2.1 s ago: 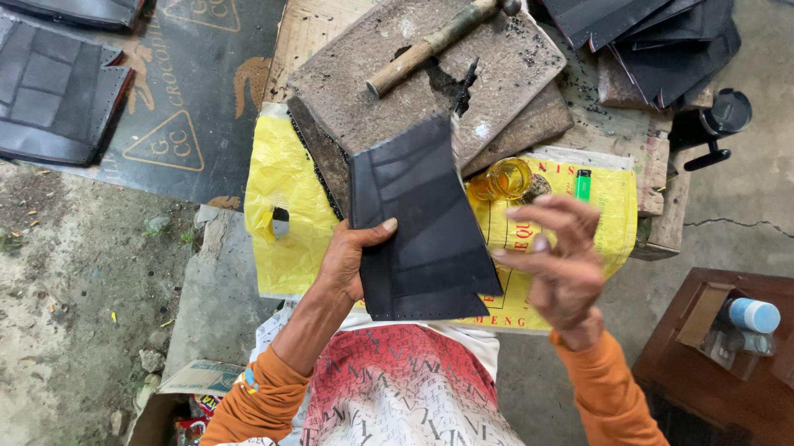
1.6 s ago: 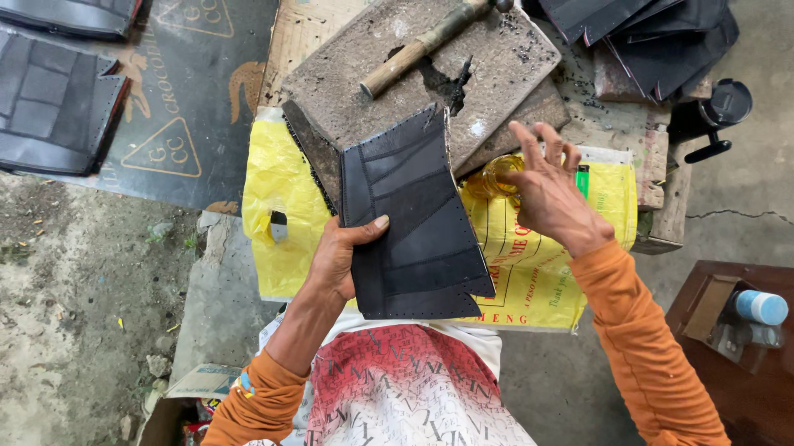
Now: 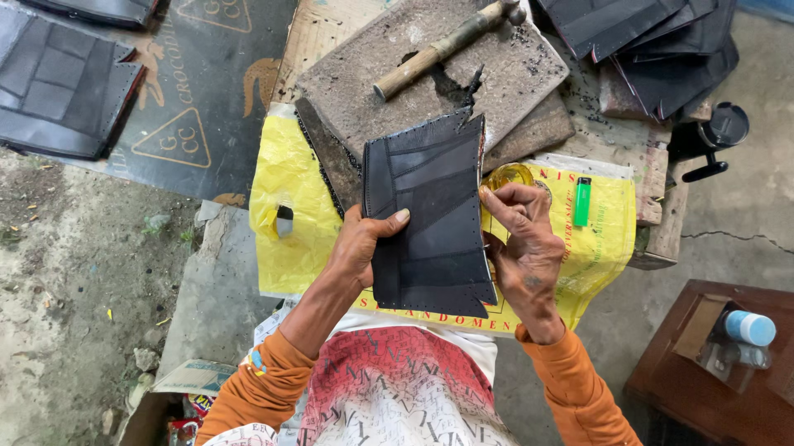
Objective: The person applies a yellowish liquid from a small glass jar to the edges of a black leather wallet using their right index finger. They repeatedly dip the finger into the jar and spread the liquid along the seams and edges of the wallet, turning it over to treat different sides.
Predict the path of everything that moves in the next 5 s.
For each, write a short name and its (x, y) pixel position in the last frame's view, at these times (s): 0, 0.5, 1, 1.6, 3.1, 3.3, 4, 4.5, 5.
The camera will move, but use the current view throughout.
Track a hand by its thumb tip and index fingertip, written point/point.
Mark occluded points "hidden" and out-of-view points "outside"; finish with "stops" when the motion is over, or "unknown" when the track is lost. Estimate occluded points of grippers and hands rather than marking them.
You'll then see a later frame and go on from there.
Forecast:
black leather wallet: (427, 217) (424, 219) (421, 211) (426, 217) (417, 199) (422, 200) (418, 192) stops
left hand: (404, 213)/(379, 200) (403, 213)/(382, 198) (400, 208)/(374, 195) (402, 212)/(383, 197) (393, 200)/(382, 186) (397, 200)/(381, 186) (393, 195)/(378, 182) (392, 195)/(384, 182) (389, 195)/(372, 183)
right hand: (477, 237)/(485, 191) (477, 242)/(481, 184) (480, 240)/(481, 229) (498, 225)/(485, 202) (554, 212)/(545, 209) (517, 245)/(505, 228) (509, 251)/(496, 231) (521, 260)/(500, 243) (528, 254)/(497, 233)

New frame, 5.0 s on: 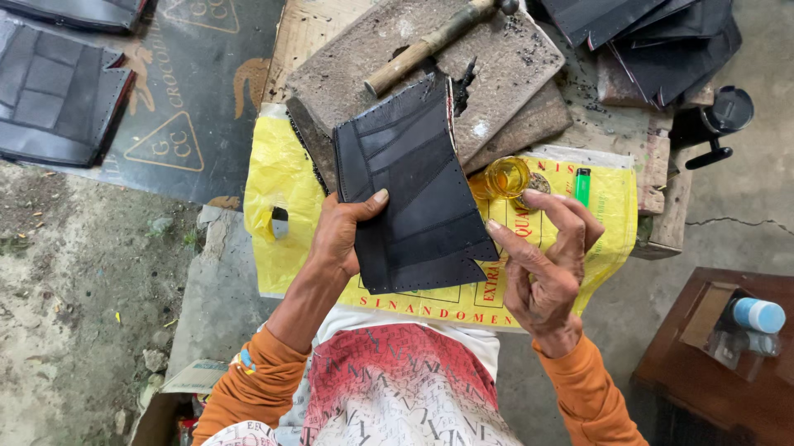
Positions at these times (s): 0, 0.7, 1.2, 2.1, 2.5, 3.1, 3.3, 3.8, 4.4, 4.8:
black leather wallet: (407, 191) (404, 189) (394, 179) (405, 182) (390, 171) (402, 177) (413, 186) (427, 202) (426, 213) (431, 217)
left hand: (382, 194)/(366, 182) (382, 192)/(376, 177) (369, 183)/(364, 167) (380, 185)/(372, 172) (366, 178)/(348, 168) (381, 190)/(369, 178) (393, 200)/(382, 184) (407, 214)/(396, 194) (403, 217)/(394, 197) (403, 220)/(390, 199)
right hand: (522, 247)/(489, 228) (524, 243)/(493, 238) (534, 197)/(517, 195) (505, 235)/(489, 214) (514, 251)/(498, 231) (515, 250)/(489, 205) (522, 233)/(501, 182) (529, 204)/(506, 144) (523, 212)/(507, 151) (530, 193)/(506, 143)

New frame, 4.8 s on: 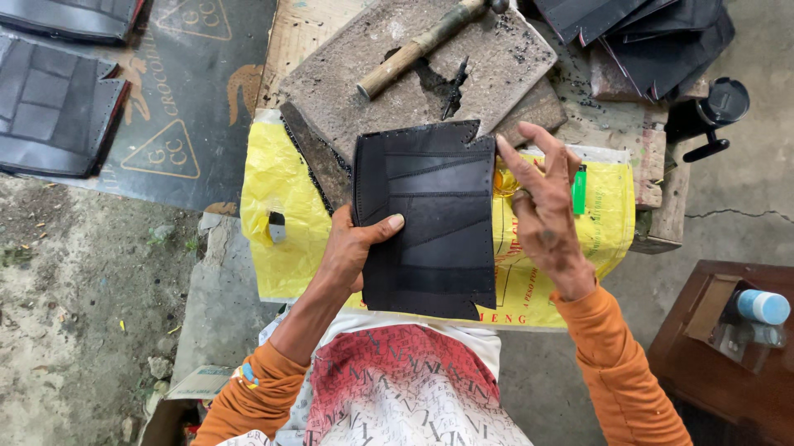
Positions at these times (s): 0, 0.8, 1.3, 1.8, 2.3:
black leather wallet: (426, 218) (375, 167) (373, 174) (417, 257) (420, 258)
left hand: (398, 221)/(384, 201) (362, 213)/(365, 183) (357, 214)/(356, 187) (379, 265)/(393, 228) (385, 266)/(394, 229)
right hand: (523, 193)/(498, 143) (555, 188)/(518, 170) (544, 186)/(506, 185) (545, 195)/(533, 181) (531, 200)/(513, 178)

